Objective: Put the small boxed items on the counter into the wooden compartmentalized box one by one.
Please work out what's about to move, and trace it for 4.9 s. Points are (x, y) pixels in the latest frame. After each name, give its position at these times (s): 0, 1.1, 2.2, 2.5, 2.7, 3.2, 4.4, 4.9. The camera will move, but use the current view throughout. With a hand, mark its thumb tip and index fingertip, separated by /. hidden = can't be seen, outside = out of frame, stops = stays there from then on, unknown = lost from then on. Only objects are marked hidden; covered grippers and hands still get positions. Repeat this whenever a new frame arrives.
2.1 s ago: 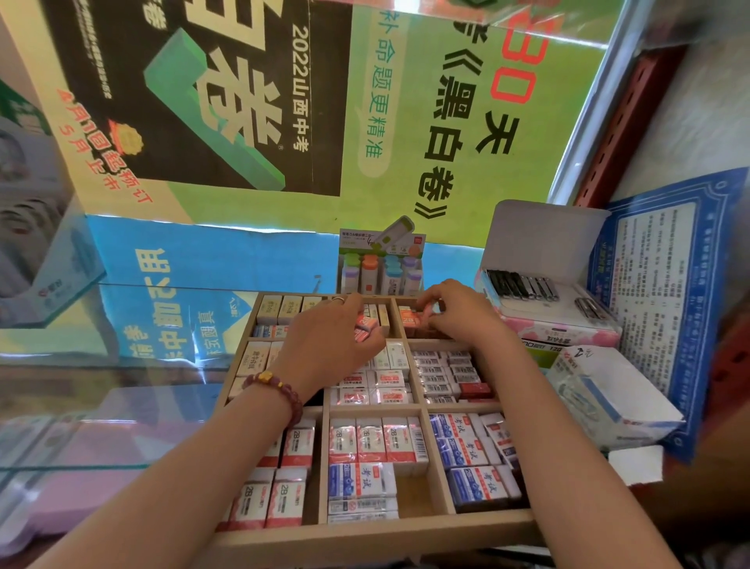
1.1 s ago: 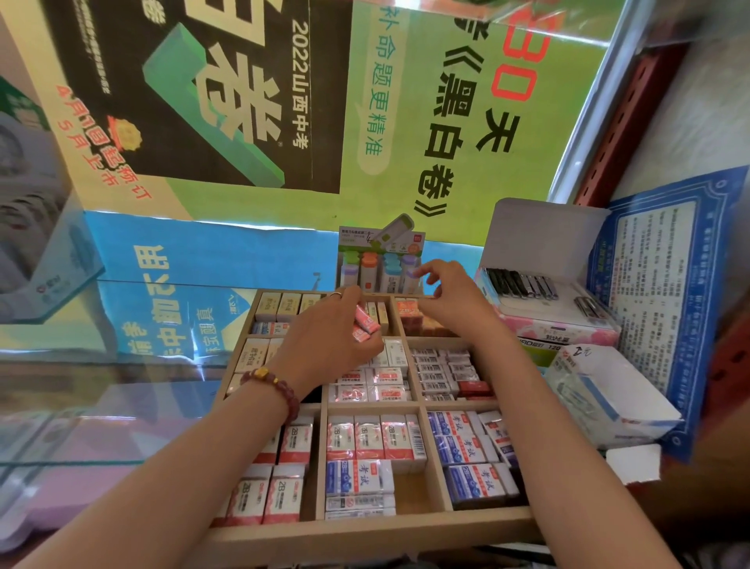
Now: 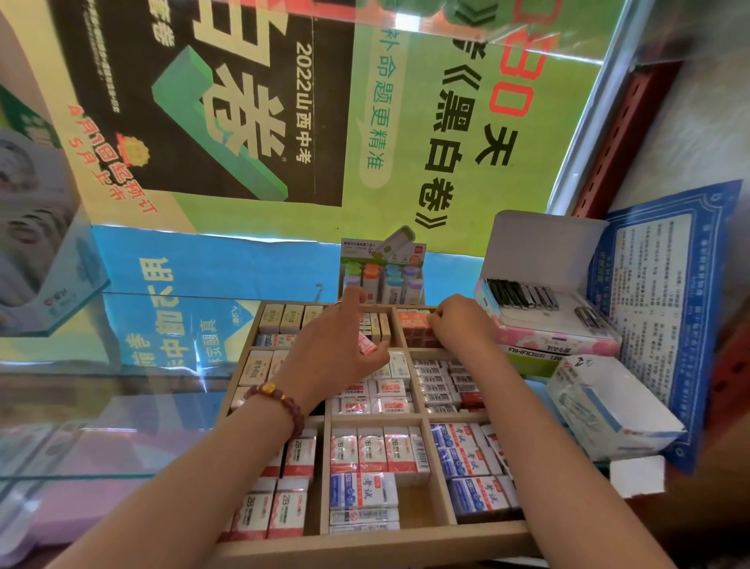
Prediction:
orange-pink wrapped eraser: (366, 344) hidden (380, 300) (379, 293) (463, 273) hidden hidden hidden
left hand: (391, 336)/(368, 289) (321, 330)/(339, 284) (370, 313)/(361, 301) (383, 330)/(375, 319) (402, 340)/(390, 317) (395, 337)/(388, 323) (386, 333)/(386, 329) (385, 333)/(385, 334)
right hand: (437, 314)/(440, 325) (455, 307)/(449, 303) (381, 309)/(372, 288) (372, 294)/(367, 294) (457, 273)/(462, 270) (446, 311)/(449, 311) (436, 325)/(437, 343) (414, 326)/(408, 350)

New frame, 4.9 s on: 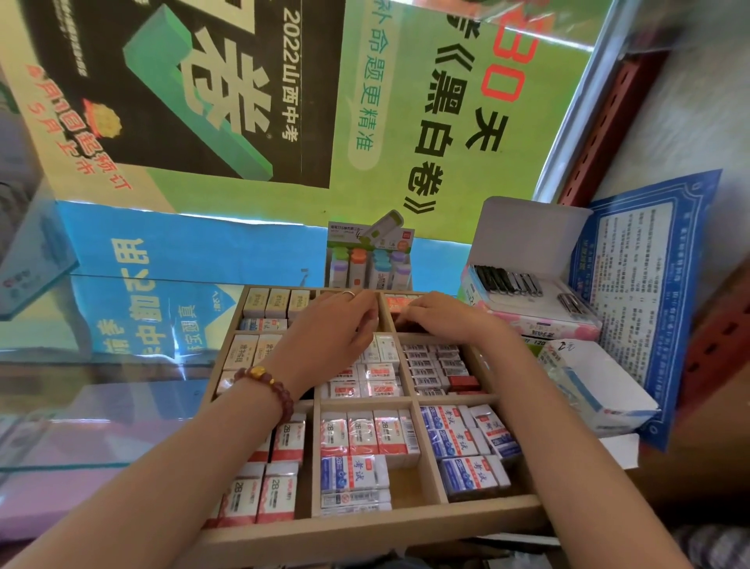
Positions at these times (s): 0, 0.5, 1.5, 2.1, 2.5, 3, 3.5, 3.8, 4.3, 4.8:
left hand: (375, 316)/(375, 317) (358, 291)/(359, 299) (332, 316)/(344, 324) (329, 319)/(336, 332) (282, 269)/(298, 280) (258, 299)/(266, 299) (255, 298)/(269, 294) (292, 294)/(317, 293) (307, 313)/(310, 313) (308, 317)/(310, 312)
right hand: (403, 310)/(396, 334) (434, 291)/(439, 316) (379, 305)/(364, 295) (358, 319)/(363, 307) (354, 288)/(357, 291) (296, 310)/(305, 293) (289, 314)/(289, 289) (348, 268)/(329, 261) (353, 287)/(332, 279) (334, 298)/(320, 289)

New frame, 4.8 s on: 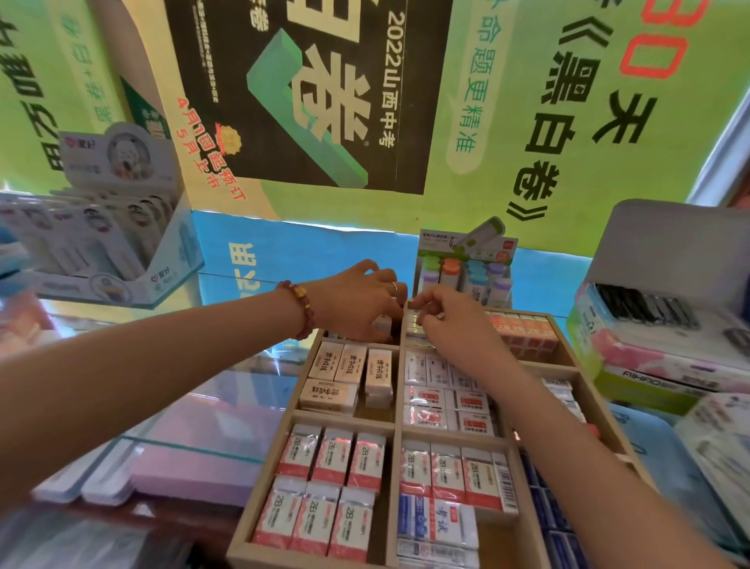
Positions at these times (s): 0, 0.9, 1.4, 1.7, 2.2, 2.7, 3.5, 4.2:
left hand: (395, 329)/(396, 324) (367, 315)/(378, 321) (380, 329)/(392, 338) (373, 326)/(388, 340) (347, 303)/(348, 305) (350, 327)/(346, 328) (338, 314)/(329, 338) (340, 322)/(341, 324)
right hand: (423, 312)/(409, 301) (419, 314)/(403, 307) (417, 318)/(400, 305) (417, 317)/(400, 304) (401, 319)/(392, 309) (381, 324)/(367, 338) (375, 326)/(366, 335) (374, 318)/(364, 330)

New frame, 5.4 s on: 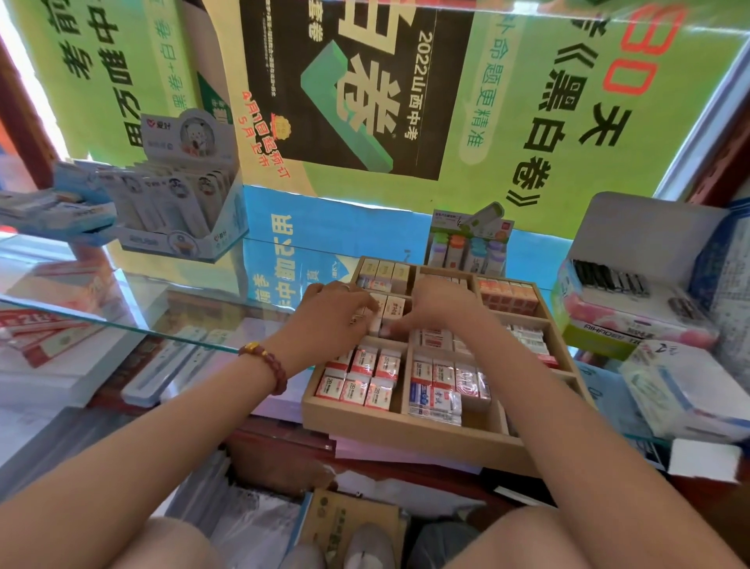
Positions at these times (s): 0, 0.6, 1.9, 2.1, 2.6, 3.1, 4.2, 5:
left hand: (371, 310)/(382, 301) (402, 320)/(413, 321) (351, 316)/(377, 302) (352, 330)/(370, 323) (362, 330)/(372, 321) (359, 325)/(343, 353) (379, 384)/(397, 383) (473, 349)/(478, 339)
right hand: (383, 328)/(409, 314) (485, 287)/(488, 293) (440, 398)/(448, 378) (434, 401)/(448, 378) (439, 352)/(444, 358) (419, 338)/(417, 352) (407, 359)/(393, 358) (529, 355)/(535, 335)

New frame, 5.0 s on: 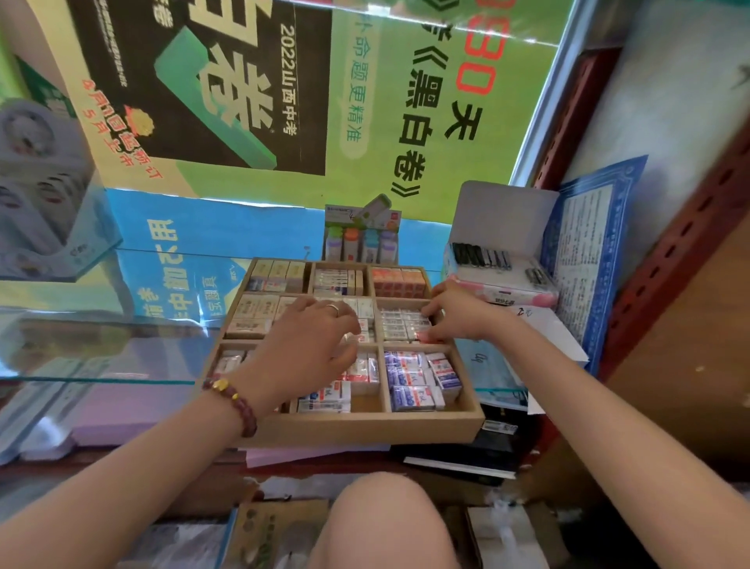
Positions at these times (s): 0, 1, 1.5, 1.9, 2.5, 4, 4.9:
left hand: (359, 338)/(365, 327) (397, 341)/(407, 335) (394, 325)/(385, 354) (396, 320)/(403, 349) (422, 360)/(424, 345) (412, 379)/(429, 410) (442, 377)/(461, 378)
right hand: (416, 334)/(423, 315) (426, 334)/(426, 327) (429, 339)/(429, 327) (425, 339)/(422, 333) (443, 384)/(446, 360) (462, 378)/(448, 392) (491, 375)/(469, 385)

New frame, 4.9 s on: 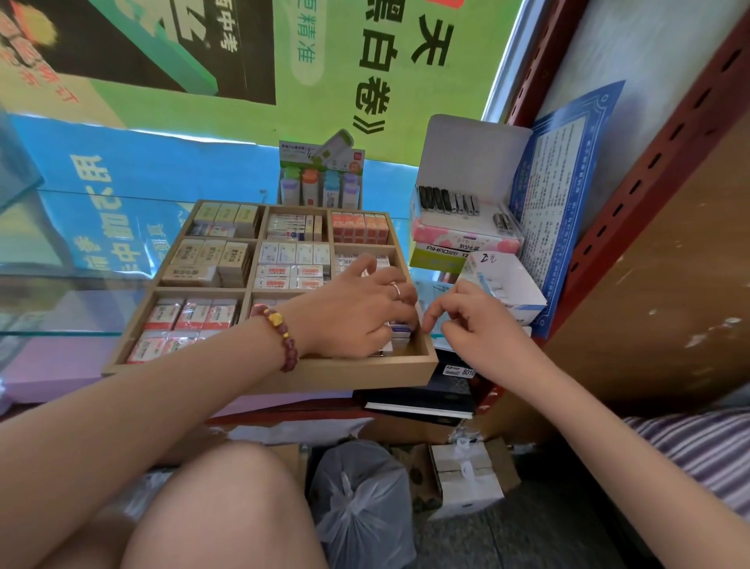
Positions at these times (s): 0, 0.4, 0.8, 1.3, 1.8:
left hand: (393, 322)/(416, 324) (395, 307)/(408, 312) (398, 305)/(394, 322) (318, 276)/(362, 292) (281, 342)/(313, 344)
right hand: (446, 321)/(422, 330) (418, 338)/(397, 338) (412, 337)/(395, 342) (415, 326)/(399, 340) (353, 334)/(334, 346)

